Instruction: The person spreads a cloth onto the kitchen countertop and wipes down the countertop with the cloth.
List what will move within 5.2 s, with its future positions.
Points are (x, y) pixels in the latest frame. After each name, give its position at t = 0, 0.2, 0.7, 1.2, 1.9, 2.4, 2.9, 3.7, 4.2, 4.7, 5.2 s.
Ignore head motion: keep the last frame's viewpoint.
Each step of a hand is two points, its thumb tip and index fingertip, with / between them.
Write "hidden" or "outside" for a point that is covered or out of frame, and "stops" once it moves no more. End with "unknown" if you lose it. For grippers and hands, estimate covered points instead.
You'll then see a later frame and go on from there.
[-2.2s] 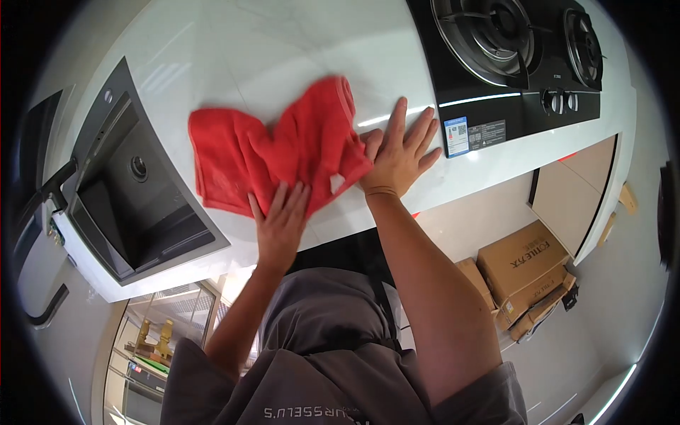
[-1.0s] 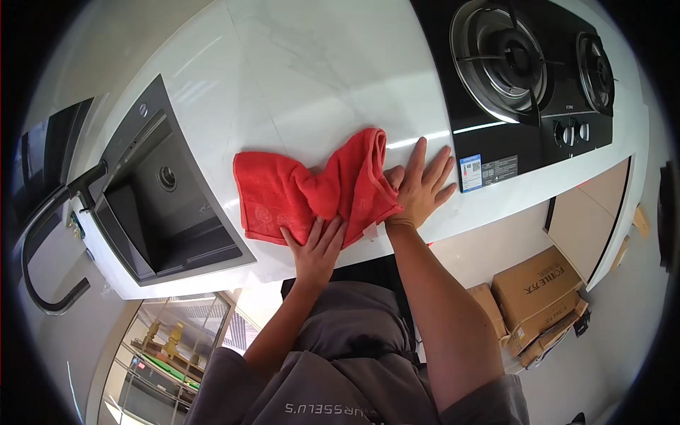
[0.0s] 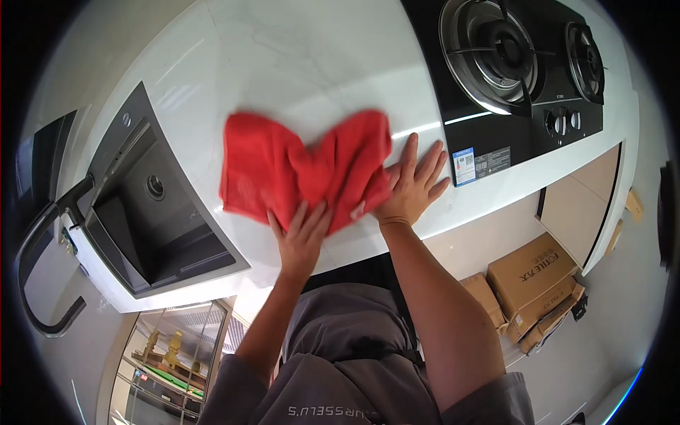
red cloth: (308, 172) (303, 171) (266, 40) (304, 222) (254, 66) (287, 198) (222, 36) (256, 40) (288, 144) (281, 68) (290, 108)
left hand: (319, 228)/(329, 211) (303, 212)/(317, 193) (275, 66)/(278, 37) (307, 266)/(315, 250) (268, 111)/(264, 81) (286, 226)/(297, 202) (246, 50)/(240, 21) (266, 58)/(261, 27) (317, 203)/(315, 170) (280, 95)/(287, 57) (318, 164)/(318, 136)

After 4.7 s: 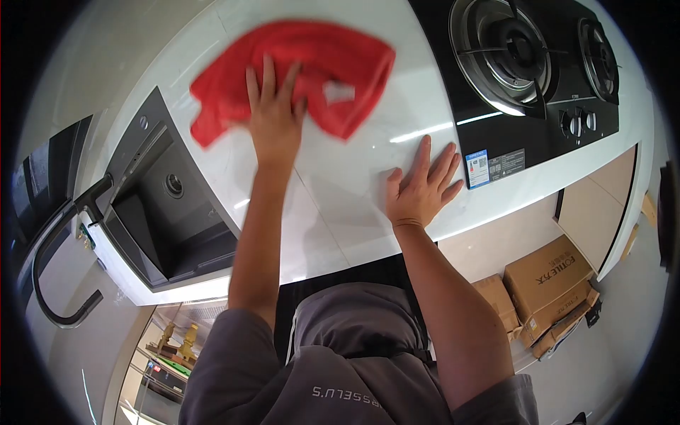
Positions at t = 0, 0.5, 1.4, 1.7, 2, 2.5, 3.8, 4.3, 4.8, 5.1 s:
red cloth: (292, 72) (303, 111) (267, 47) (313, 188) (299, 163) (269, 53) (306, 186) (270, 45) (301, 170) (298, 166)
left hand: (293, 99)/(297, 62) (332, 166)/(331, 139) (293, 75)/(283, 45) (334, 239)/(334, 217) (311, 201)/(306, 171) (292, 93)/(285, 63) (331, 236)/(328, 211) (273, 40)/(270, 19) (323, 228)/(321, 204) (303, 195)/(295, 168)

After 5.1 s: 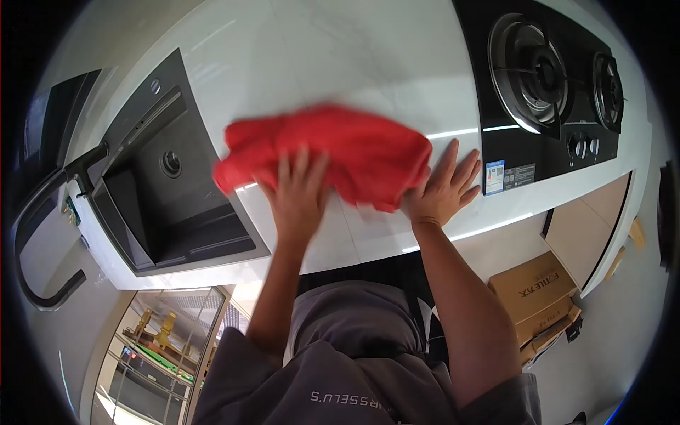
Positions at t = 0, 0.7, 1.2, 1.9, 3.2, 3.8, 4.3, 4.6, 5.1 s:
red cloth: (324, 152) (303, 133) (305, 79) (335, 195) (322, 110) (310, 151) (312, 33) outside (328, 172)
left hand: (324, 183)/(322, 154) (326, 195)/(318, 166) (303, 100)/(305, 69) (345, 242)/(349, 221) (307, 135)/(309, 103) (321, 213)/(325, 187) (290, 45)/(306, 14) (306, 20)/outside (330, 216)/(329, 187)

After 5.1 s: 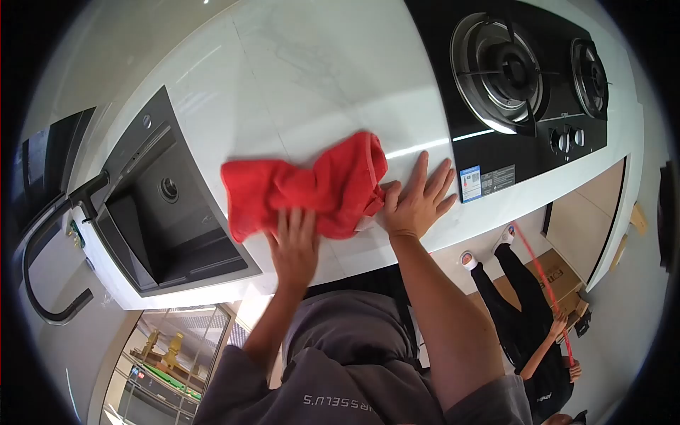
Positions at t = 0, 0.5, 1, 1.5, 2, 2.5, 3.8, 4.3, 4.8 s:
red cloth: (306, 193) (270, 17) (304, 210) (270, 29) (303, 201) (265, 27) (289, 94) (303, 153) (272, 29)
left hand: (312, 234)/(308, 208) (269, 33)/(265, 8) (309, 254)/(312, 233) (266, 31)/(262, 11) (304, 249)/(309, 226) (257, 33)/(255, 8) (282, 155)/(287, 122) (315, 197)/(302, 166) (280, 52)/(269, 26)

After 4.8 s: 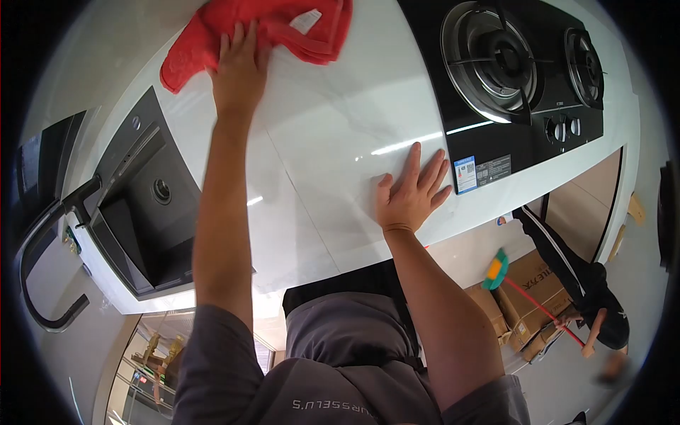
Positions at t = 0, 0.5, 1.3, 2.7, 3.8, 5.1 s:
red cloth: (257, 23) (287, 185) (280, 149) (302, 172) (276, 139) (244, 72)
left hand: (266, 46)/(255, 20) (309, 233)/(299, 204) (308, 215)/(301, 187) (330, 206)/(316, 164) (308, 182)/(288, 145) (240, 92)/(245, 60)

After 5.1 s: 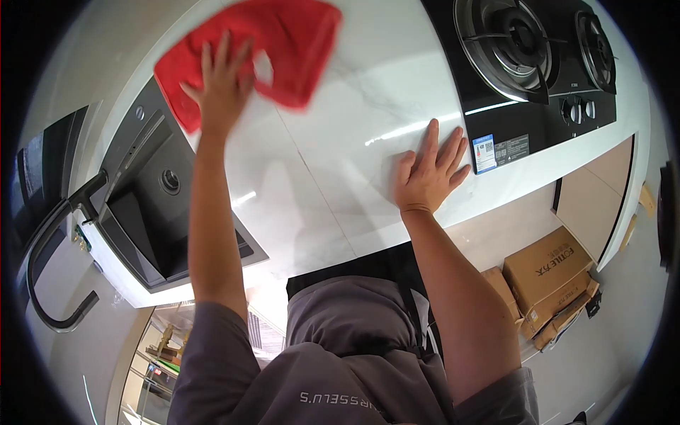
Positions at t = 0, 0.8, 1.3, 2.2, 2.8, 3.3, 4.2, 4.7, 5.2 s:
red cloth: (250, 53) (306, 176) outside (299, 79) (307, 136) (279, 84) (311, 161) (270, 1) (315, 131)
left hand: (246, 73)/(250, 40) (318, 225)/(323, 199) (270, 11)/outside (287, 111)/(300, 79) (307, 192)/(323, 165) (264, 111)/(278, 73) (321, 206)/(299, 174) (285, 12)/outside (329, 193)/(325, 165)

